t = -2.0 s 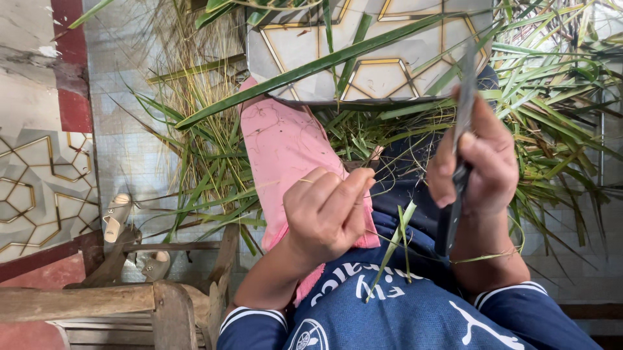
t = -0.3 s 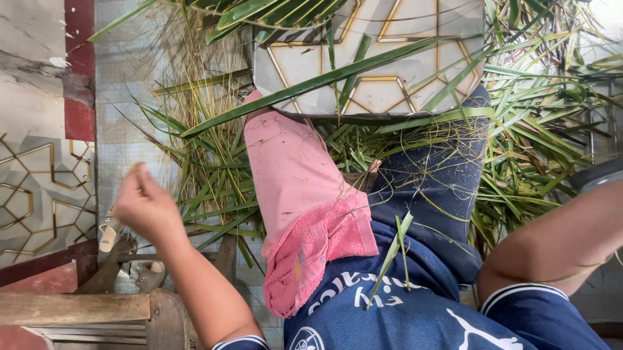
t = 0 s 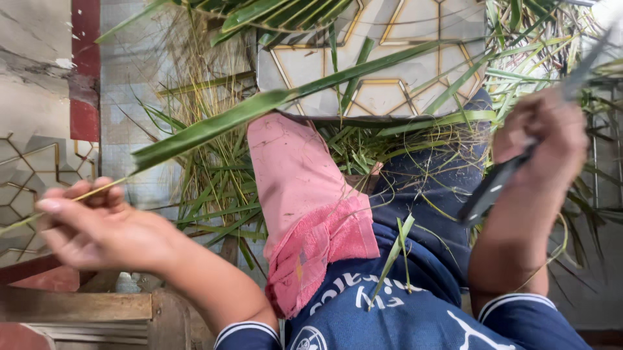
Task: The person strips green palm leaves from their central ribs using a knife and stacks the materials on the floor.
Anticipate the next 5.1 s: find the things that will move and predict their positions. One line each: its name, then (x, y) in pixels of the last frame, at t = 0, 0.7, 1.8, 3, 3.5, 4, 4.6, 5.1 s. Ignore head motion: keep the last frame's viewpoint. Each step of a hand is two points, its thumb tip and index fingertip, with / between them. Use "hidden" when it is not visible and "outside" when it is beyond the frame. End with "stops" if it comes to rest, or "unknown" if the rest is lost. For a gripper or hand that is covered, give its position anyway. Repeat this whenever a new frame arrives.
black-handled knife: (535, 141) (465, 102) (421, 179) (434, 158) (432, 159) (423, 168) (417, 186) (471, 133)
green palm leaflet with yellow rib: (195, 134) (426, 95) (421, 90) (416, 134) (401, 158) (393, 167) (384, 170) (395, 165)
left hand: (51, 203)/(71, 194) (364, 168)/(382, 163) (381, 163)/(385, 173) (375, 198)/(379, 193) (372, 201)/(383, 197) (369, 196)/(377, 200) (373, 198)/(377, 212) (359, 211)/(376, 206)
right hand: (541, 102)/(528, 116) (441, 89)/(443, 91) (408, 167)/(389, 125) (424, 147)/(431, 103) (425, 146)/(430, 102) (410, 158)/(403, 119) (408, 170)/(400, 112) (450, 123)/(462, 65)

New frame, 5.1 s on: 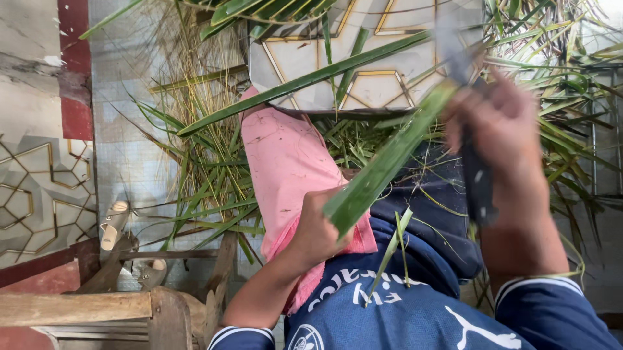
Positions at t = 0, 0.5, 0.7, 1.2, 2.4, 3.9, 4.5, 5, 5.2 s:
black-handled knife: (467, 126) (439, 131) (437, 137) (463, 102) (421, 167) (410, 173) (398, 184) (419, 159) (464, 132)
green palm leaflet with yellow rib: (389, 160) (392, 131) (371, 133) (405, 132) (409, 132) (395, 144) (381, 168) (386, 164) (374, 165)
left hand: (354, 208)/(371, 203) (372, 172)/(384, 165) (358, 165)/(370, 153) (370, 181)/(381, 170) (380, 179)/(382, 173) (372, 190)/(373, 171) (367, 196)/(370, 185) (365, 198)/(376, 191) (358, 200)/(366, 209)
right hand: (446, 116)/(458, 56) (430, 97)/(410, 101) (425, 81)/(409, 92) (463, 61)/(456, 45) (421, 149)/(406, 112) (407, 153)/(394, 120) (398, 168)/(387, 136) (429, 134)/(423, 101) (470, 103)/(470, 65)

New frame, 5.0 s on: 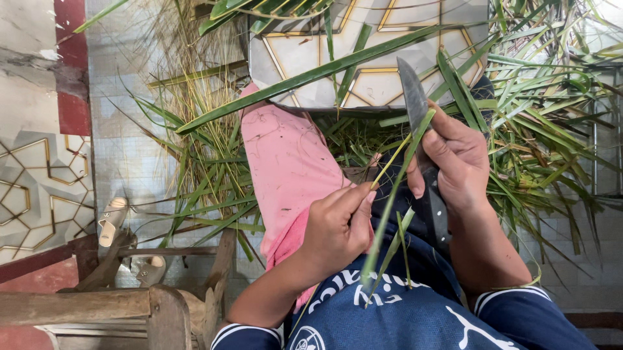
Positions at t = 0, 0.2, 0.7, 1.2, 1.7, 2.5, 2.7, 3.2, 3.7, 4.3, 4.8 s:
black-handled knife: (424, 156) (471, 128) (471, 119) (406, 198) (413, 193) (416, 189) (438, 166) (491, 101) (531, 137) (540, 142) (531, 137)
green palm leaflet with yellow rib: (391, 160) (379, 161) (422, 134) (398, 137) (399, 138) (401, 138) (398, 142) (265, 164) (66, 155) (76, 128) hidden
left hand: (369, 195)/(381, 188) (362, 197)/(369, 207) (381, 190)/(386, 183) (374, 171)/(379, 178) (370, 185)/(373, 187) (380, 170)/(385, 173) (377, 178)/(380, 177) (245, 178)/(247, 164) (99, 185)/(66, 173) (131, 183)/(123, 170) (176, 136)/(149, 130)
right hand: (436, 130)/(430, 96) (479, 97)/(479, 58) (468, 99)/(446, 67) (396, 183)/(376, 149) (407, 174)/(385, 143) (404, 172)/(377, 143) (424, 150)/(399, 119) (493, 82)/(489, 68) (560, 108)/(534, 109) (556, 126)/(535, 115) (561, 116)/(522, 106)

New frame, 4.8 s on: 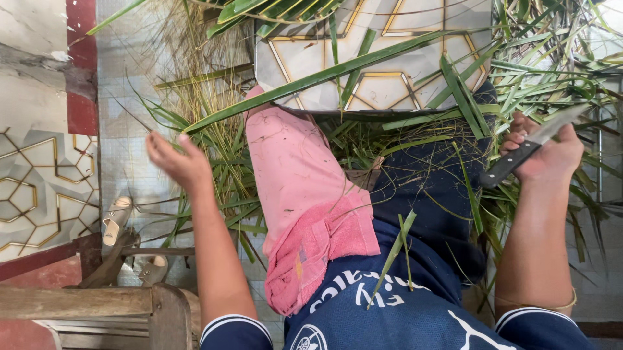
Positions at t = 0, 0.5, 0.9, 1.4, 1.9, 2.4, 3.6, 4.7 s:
black-handled knife: (532, 144) (495, 135) (403, 178) (390, 181) (398, 183) (400, 186) (404, 201) (403, 170)
long dark green palm leaflet: (314, 78) (324, 69) (360, 76) (400, 92) (394, 92) (411, 102) (372, 86) (407, 96)
left hand: (182, 138)/(156, 131) (242, 118)/(243, 106) (323, 136)/(325, 129) (355, 144)/(350, 150) (362, 146)/(361, 149) (357, 154)/(363, 144) (347, 137)/(349, 140) (351, 165)/(363, 148)
right hand: (563, 124)/(523, 113) (511, 106)/(484, 114) (395, 161)/(378, 136) (381, 166)/(367, 124) (392, 168)/(376, 130) (393, 165)/(376, 130) (397, 191)/(377, 146) (395, 154)/(390, 119)

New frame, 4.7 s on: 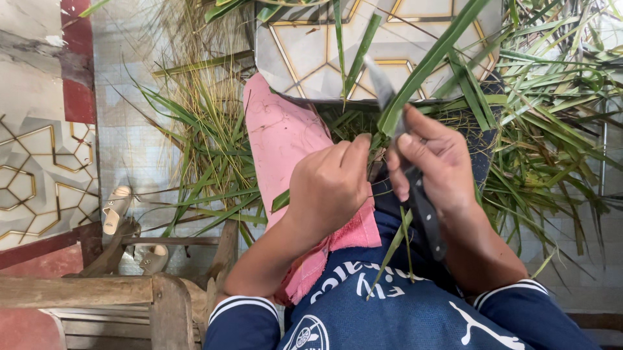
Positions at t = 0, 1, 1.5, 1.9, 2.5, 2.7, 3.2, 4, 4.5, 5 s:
black-handled knife: (407, 160) (395, 185) (404, 171) (395, 164) (385, 167) (396, 162) (381, 169) (385, 165) (397, 153) (431, 139)
long dark green palm leaflet: (414, 83) (415, 103) (410, 99) (409, 97) (399, 100) (404, 103) (401, 102) (401, 112) (402, 114) (403, 129)
left hand: (354, 155)/(366, 137) (340, 182)/(352, 159) (339, 185)/(343, 173) (336, 182)/(345, 160) (338, 176)/(339, 159) (332, 178)/(342, 167) (337, 167)/(345, 159) (338, 174)/(344, 164) (338, 169)/(346, 166) (330, 177)/(343, 172)
right hand: (399, 145)/(395, 107) (387, 160)/(371, 138) (396, 149)/(392, 118) (389, 144)/(392, 113) (381, 146)/(384, 113) (393, 141)/(392, 112) (374, 148)/(370, 125) (381, 151)/(381, 122) (395, 135)/(397, 111) (436, 116)/(440, 93)

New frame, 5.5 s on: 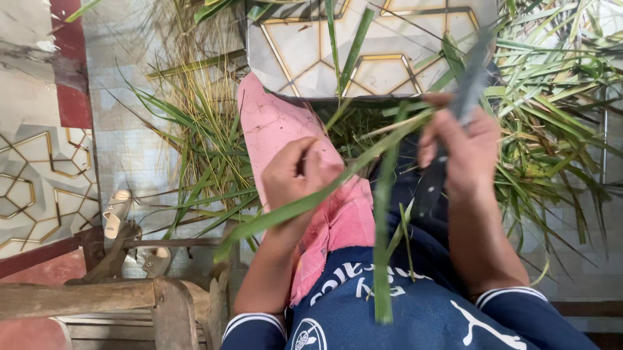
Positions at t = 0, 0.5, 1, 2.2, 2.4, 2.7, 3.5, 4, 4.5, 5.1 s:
black-handled knife: (451, 131) (524, 92) (443, 112) (441, 134) (397, 175) (440, 134) (382, 186) (382, 181) (370, 188) (426, 145)
long dark green palm leaflet: (375, 136) (371, 130) (388, 133) (393, 130) (389, 124) (390, 130) (385, 136) (383, 137) (378, 141) (382, 142)
left hand: (316, 148)/(322, 143) (327, 162)/(329, 157) (362, 176)/(361, 133) (337, 189)/(346, 158) (332, 188)/(340, 158) (319, 191)/(330, 162) (339, 176)/(353, 170) (343, 175)/(354, 164) (339, 173)/(353, 163) (335, 179)/(351, 173)
right hand: (437, 112)/(430, 97) (554, 33)/(533, 33) (440, 85)/(428, 81) (437, 123)/(430, 85) (399, 150)/(390, 115) (438, 120)/(434, 79) (383, 167)/(369, 125) (383, 168)/(379, 129) (372, 176)/(362, 138) (422, 133)/(415, 97)

